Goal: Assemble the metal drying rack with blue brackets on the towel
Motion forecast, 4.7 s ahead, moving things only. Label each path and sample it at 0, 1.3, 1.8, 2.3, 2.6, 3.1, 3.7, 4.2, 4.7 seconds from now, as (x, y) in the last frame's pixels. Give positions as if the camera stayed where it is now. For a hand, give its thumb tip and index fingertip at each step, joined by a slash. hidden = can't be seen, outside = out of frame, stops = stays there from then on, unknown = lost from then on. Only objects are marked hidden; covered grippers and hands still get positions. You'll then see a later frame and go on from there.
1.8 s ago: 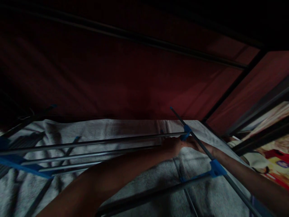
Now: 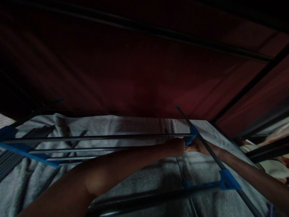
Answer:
metal drying rack with blue brackets: (126, 152) (127, 152) (124, 155) (121, 157) (126, 152) stops

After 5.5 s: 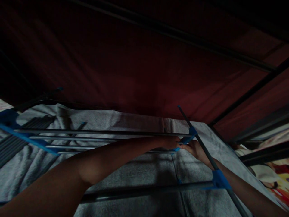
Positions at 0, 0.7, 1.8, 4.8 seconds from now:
metal drying rack with blue brackets: (124, 148) (126, 149) (125, 150) (123, 154)
right hand: (179, 145)/(178, 144) (180, 146)/(179, 147) (180, 147)/(179, 146) (176, 155)/(176, 154)

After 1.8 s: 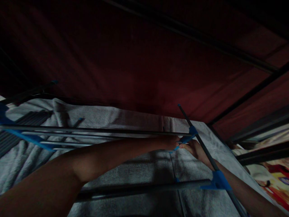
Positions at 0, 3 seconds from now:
right hand: (179, 145)/(178, 145) (175, 153)/(175, 152)

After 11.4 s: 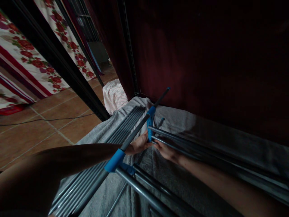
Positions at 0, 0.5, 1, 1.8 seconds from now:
metal drying rack with blue brackets: (194, 166) (196, 167) (200, 171) (211, 184)

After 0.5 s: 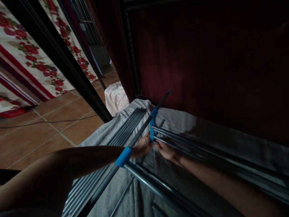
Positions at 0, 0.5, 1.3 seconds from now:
metal drying rack with blue brackets: (196, 166) (200, 170) (210, 180)

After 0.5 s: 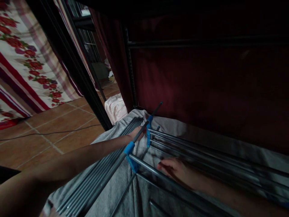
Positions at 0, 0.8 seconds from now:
right hand: (164, 165)/(159, 168) (171, 137)/(169, 134)

